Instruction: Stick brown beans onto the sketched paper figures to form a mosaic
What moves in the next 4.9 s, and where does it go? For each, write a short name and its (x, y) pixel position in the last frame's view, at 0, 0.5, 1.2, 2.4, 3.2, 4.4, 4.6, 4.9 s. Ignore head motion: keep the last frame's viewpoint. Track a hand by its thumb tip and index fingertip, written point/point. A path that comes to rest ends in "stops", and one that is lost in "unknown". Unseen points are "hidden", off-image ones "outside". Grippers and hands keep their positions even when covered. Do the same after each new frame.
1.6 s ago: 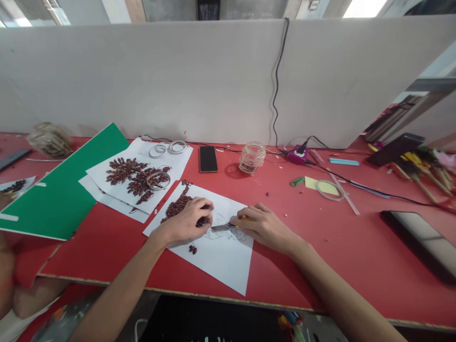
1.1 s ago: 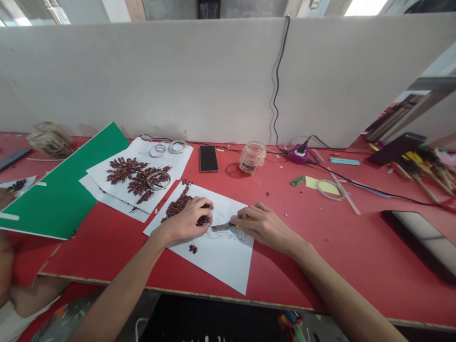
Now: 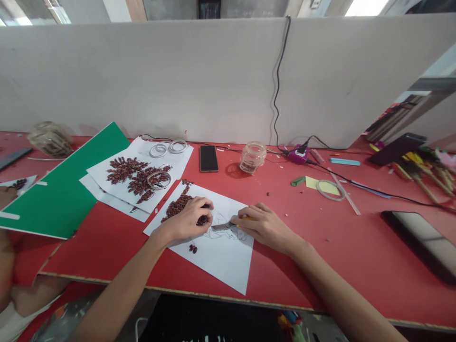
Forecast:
right hand: (242, 223)/(232, 221) (243, 222)/(231, 221) (242, 222)/(232, 221) (237, 213)/(232, 213) (240, 214)/(236, 215) stops

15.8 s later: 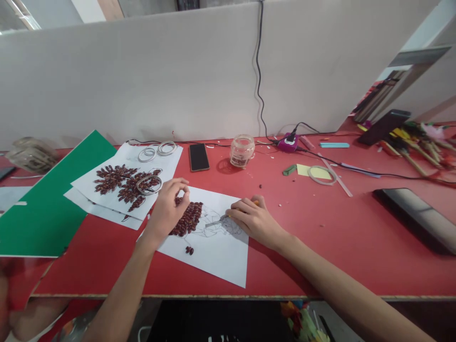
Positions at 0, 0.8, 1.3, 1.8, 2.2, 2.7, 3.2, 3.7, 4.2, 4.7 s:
yellow utility knife: (228, 217) (227, 216) (231, 212) (250, 189) (250, 191) (245, 191) (246, 189) (256, 200) stops
paper with sketched figure and bean dress: (200, 233) (200, 233) (202, 229) (207, 221) (204, 223) (215, 234) stops
thin white tape roll: (150, 185) (150, 185) (150, 185) (150, 185) (150, 185) (150, 185) (150, 184) (203, 179) (200, 187) (205, 188)
right hand: (234, 212)/(228, 216) (234, 213)/(228, 216) (236, 210)/(233, 210) (252, 191)/(250, 190) (252, 192)/(247, 187) (249, 195)/(245, 189) (250, 192)/(247, 186) (223, 187)/(219, 171) (212, 196)/(201, 191) (215, 191)/(209, 178)

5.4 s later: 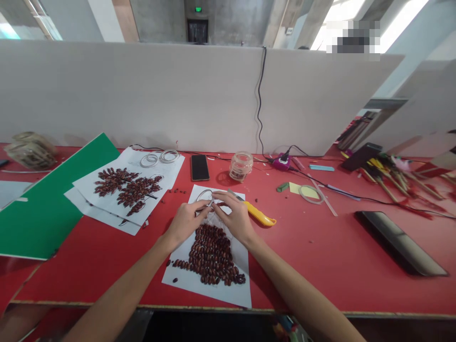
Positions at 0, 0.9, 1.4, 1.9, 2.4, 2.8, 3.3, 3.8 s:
yellow utility knife: (256, 212) (256, 212) (256, 212) (256, 212) (256, 212) (244, 200) (229, 198) (228, 203)
left hand: (211, 207)/(214, 204) (211, 207)/(214, 208) (211, 206)/(217, 202) (210, 206)/(216, 203) (209, 205)/(213, 202) (205, 200)/(208, 196) (206, 199)/(210, 199) (206, 199)/(208, 203)
right hand: (214, 203)/(210, 197) (214, 205)/(213, 195) (216, 205)/(212, 200) (216, 205)/(213, 206) (222, 198)/(220, 195) (247, 204)/(249, 205) (230, 198)/(227, 202) (228, 201)/(224, 204)

